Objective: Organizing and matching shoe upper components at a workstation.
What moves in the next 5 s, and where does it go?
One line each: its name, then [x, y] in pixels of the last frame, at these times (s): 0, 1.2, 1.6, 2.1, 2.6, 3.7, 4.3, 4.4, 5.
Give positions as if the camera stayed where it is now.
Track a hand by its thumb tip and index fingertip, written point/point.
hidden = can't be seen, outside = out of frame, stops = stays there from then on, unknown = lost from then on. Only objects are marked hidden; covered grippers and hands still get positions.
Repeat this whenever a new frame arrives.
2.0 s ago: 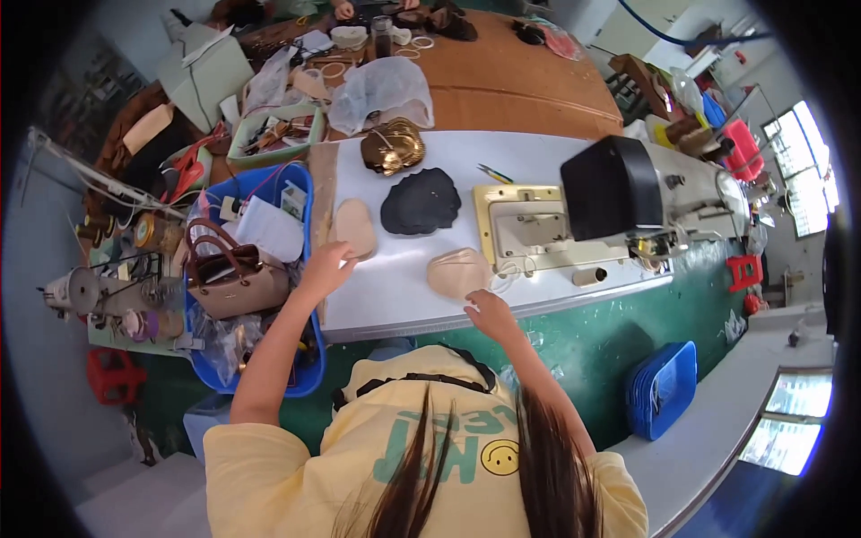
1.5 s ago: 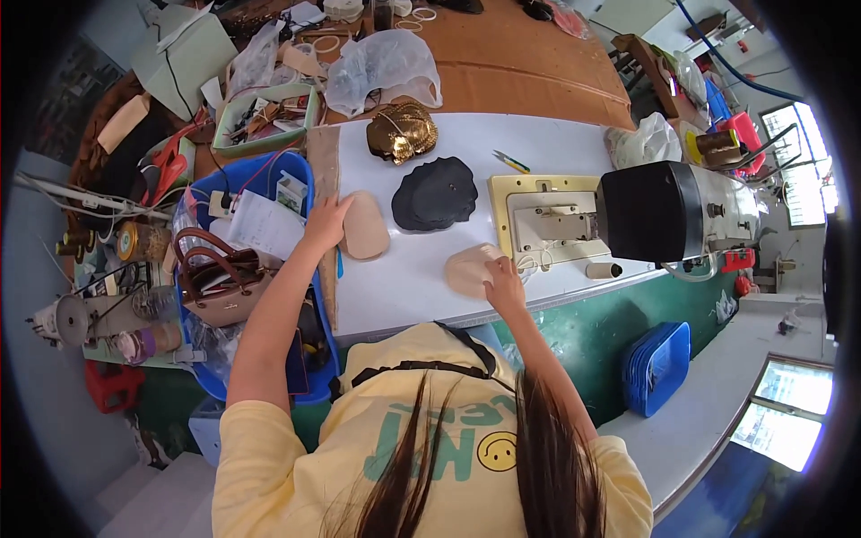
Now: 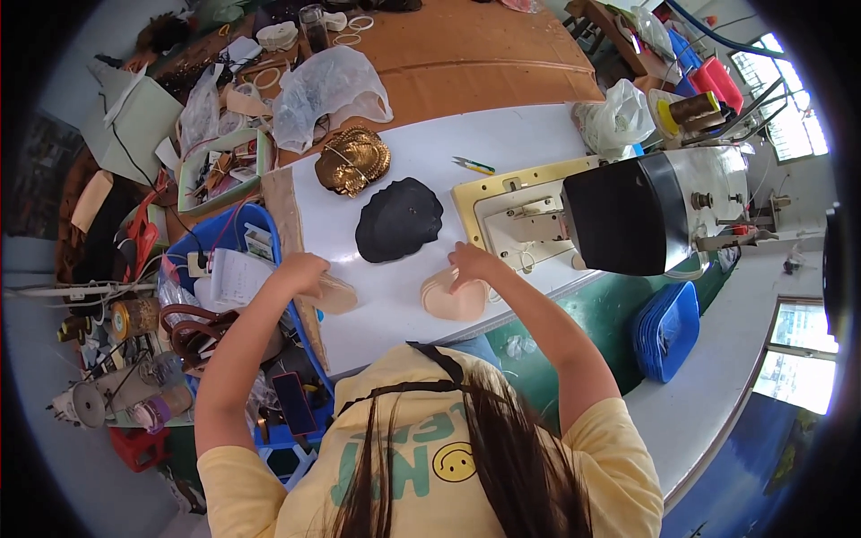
stack of beige lining pieces: [453, 295] [436, 158] stops
stack of beige lining pieces: [331, 293] [430, 293] [432, 284] [452, 277] stops
single black leather upper: hidden hidden hidden [391, 220] [360, 229] [377, 302] stops
left hand: [316, 298]/[317, 276] [424, 307]/[418, 302] [427, 312]/[422, 297] [415, 250]/[415, 196] [381, 253]/[387, 211] [406, 316]/[411, 289] [439, 296]/[452, 248] [440, 296]/[448, 248] [447, 284]/[466, 270]
right hand: [455, 294]/[451, 263] [446, 154]/[455, 142] [442, 299]/[433, 257] [457, 275]/[467, 261] [466, 269]/[472, 246] [474, 264]/[483, 245] [473, 266]/[479, 247] [472, 268]/[478, 249] [469, 288]/[466, 277]

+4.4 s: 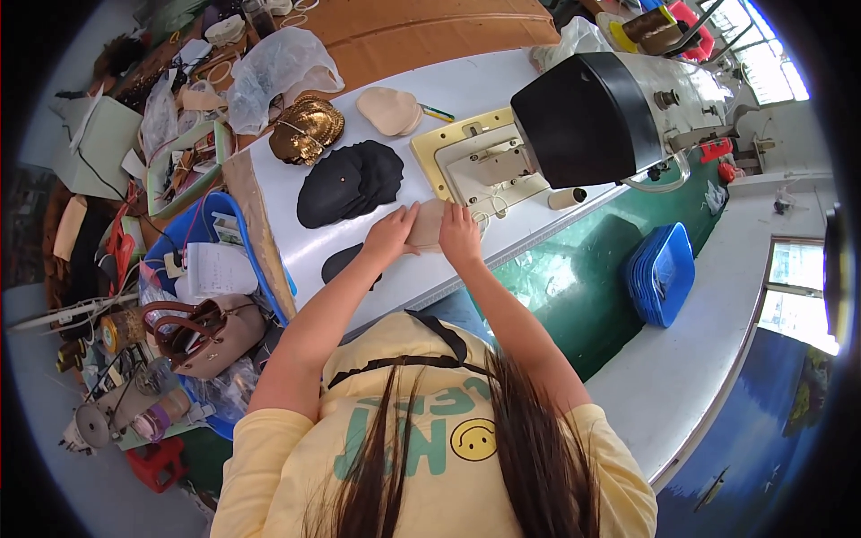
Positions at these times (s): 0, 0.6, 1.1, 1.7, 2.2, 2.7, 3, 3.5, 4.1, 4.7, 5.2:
single beige lining piece: hidden hidden [429, 244] [454, 288] [463, 282] [422, 233] stops
left hand: [415, 254]/[416, 203] [420, 239]/[437, 221] [420, 228]/[428, 228] [434, 262]/[454, 219] [431, 259]/[440, 228] [366, 301]/[356, 270] [368, 300]/[357, 273] [366, 284]/[352, 261] [355, 285]/[332, 263] [333, 306]/[307, 312] [355, 298]/[334, 283]
right hand: [444, 220]/[448, 201] [443, 240]/[438, 229] [445, 253]/[440, 245] [471, 270]/[470, 263] [474, 268]/[473, 261] [444, 228]/[447, 230] [436, 218]/[438, 216] [468, 238]/[481, 218] [471, 228]/[470, 225] [506, 243]/[502, 240] [452, 265]/[449, 256]

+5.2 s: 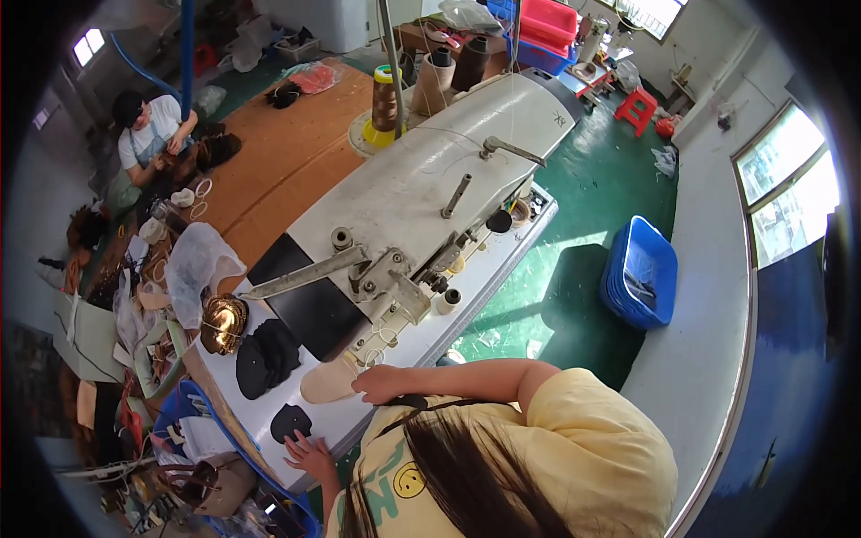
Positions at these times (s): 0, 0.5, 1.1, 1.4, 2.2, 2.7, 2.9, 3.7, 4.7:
left hand: [316, 439]/[292, 431] [305, 441]/[280, 444] [309, 440]/[285, 436] [308, 437]/[285, 432] [322, 438]/[297, 437] [333, 441]/[308, 441] [348, 452]/[322, 453] [370, 449]/[349, 448] [399, 438]/[395, 441]
right hand: [369, 398]/[366, 390] [391, 391]/[389, 382] [397, 295]/[400, 281] [385, 306]/[380, 281] [411, 276]/[406, 270] [405, 263]/[403, 261] [406, 270]/[404, 262] [414, 275]/[410, 269] [418, 240]/[413, 241]

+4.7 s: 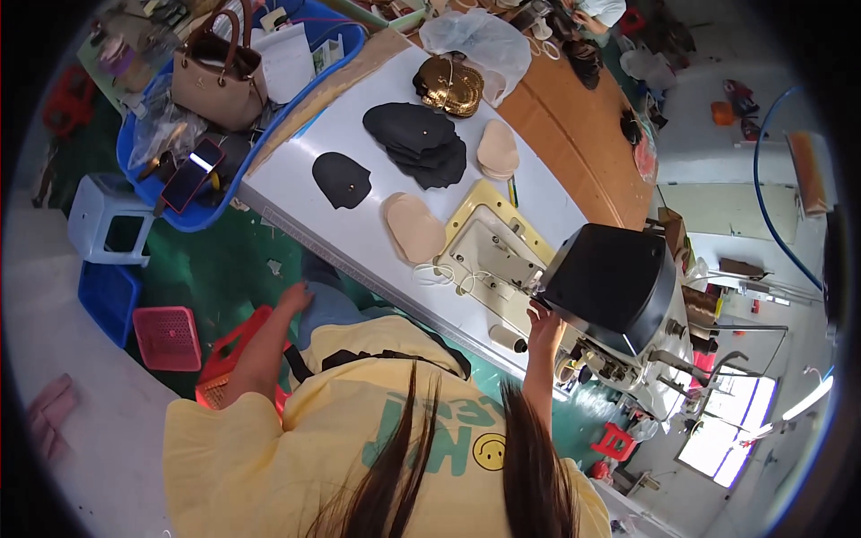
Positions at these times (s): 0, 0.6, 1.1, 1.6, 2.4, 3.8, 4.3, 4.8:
red plastic stool: [235, 360] [235, 360] [235, 360] [254, 357] hidden [340, 329] [355, 302] [355, 302]
left hand: [311, 294]/[304, 288] [303, 301]/[299, 305] [305, 373]/[295, 366] [289, 395]/[277, 386] [308, 287]/[311, 277] [288, 250]/[293, 241] [304, 269]/[316, 262] [336, 167]/[354, 157]
right hand: [557, 302]/[552, 295] [546, 300]/[547, 296] [574, 255]/[568, 270] [575, 262]/[575, 277] [556, 280]/[556, 293] [559, 268]/[552, 272] [448, 253]/[453, 248] [426, 233]/[438, 229]

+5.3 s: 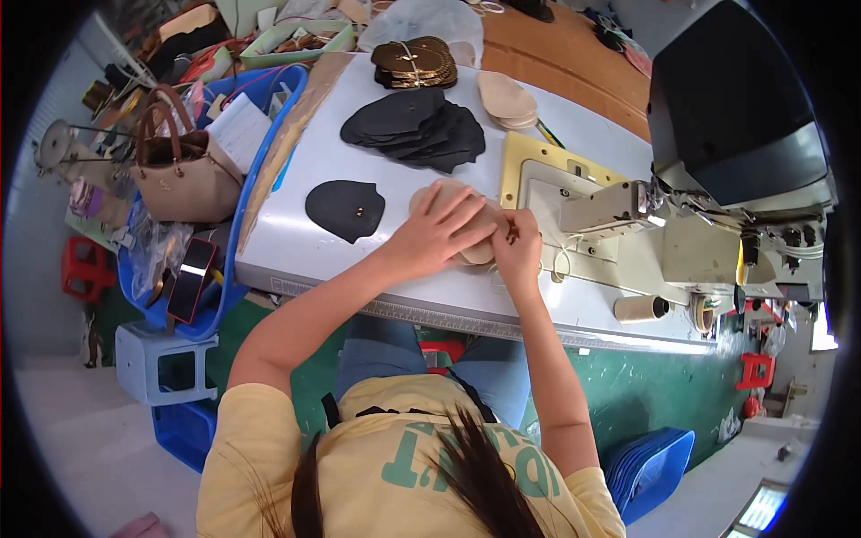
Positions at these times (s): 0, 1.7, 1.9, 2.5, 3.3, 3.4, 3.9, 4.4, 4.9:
single black leather upper: [344, 210] [374, 245] [370, 255] [381, 248] [372, 253] [374, 254] [361, 243] stops
single beige lining piece: [460, 223] [431, 287] [423, 289] [437, 294] [457, 298] [455, 297] [443, 289] [439, 277] [384, 262]
left hand: [453, 257]/[488, 225] [370, 262]/[361, 232] [363, 265]/[356, 235] [367, 245]/[357, 223] [347, 260]/[346, 246] [347, 261]/[349, 250] [349, 303]/[348, 285] [350, 310]/[351, 288] [363, 318]/[351, 291]
right hand: [492, 228]/[495, 220] [467, 282]/[463, 264] [447, 284]/[443, 268] [451, 284]/[446, 272] [480, 284]/[471, 272] [479, 284]/[470, 272] [484, 280]/[480, 269] [479, 265]/[475, 253] [429, 243]/[425, 233]

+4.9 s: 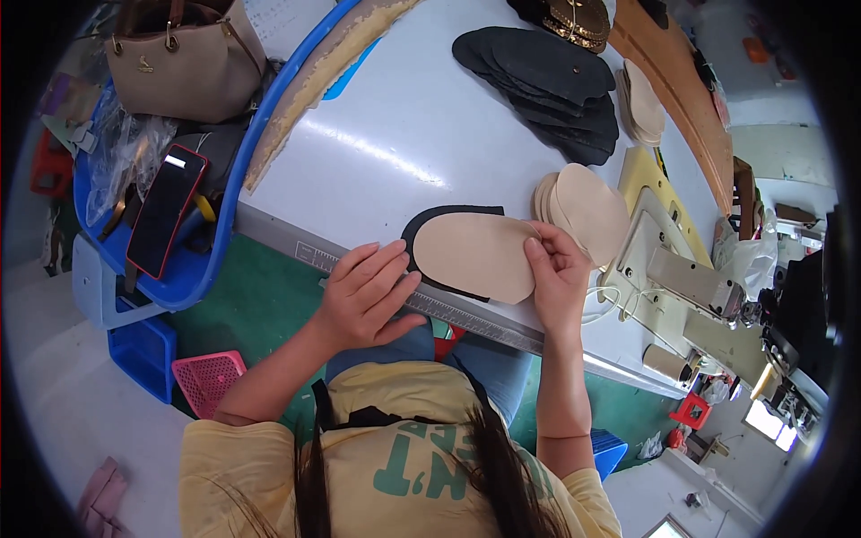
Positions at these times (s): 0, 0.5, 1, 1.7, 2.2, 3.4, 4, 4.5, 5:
single beige lining piece: [475, 254] [466, 251] [465, 243] [550, 300] stops
green and yellow thread snips: [661, 161] [661, 161] [661, 161] [661, 161] [661, 161] [661, 161] hidden hidden [712, 408]
left hand: [418, 311]/[413, 274] [424, 313]/[412, 277] [423, 306]/[421, 261] [442, 284]/[482, 221] [437, 224]/[470, 168] [483, 281]/[507, 243] [487, 286]/[508, 254] [486, 282]/[500, 248] [473, 276]/[488, 243]
right hand: [526, 239]/[521, 222] [522, 240]/[516, 225] [473, 277]/[497, 241] [549, 336]/[565, 314] [654, 341]/[680, 356] [632, 174]/[639, 172] [648, 122]/[661, 127] [669, 134]/[673, 142] [742, 406]/[751, 405]

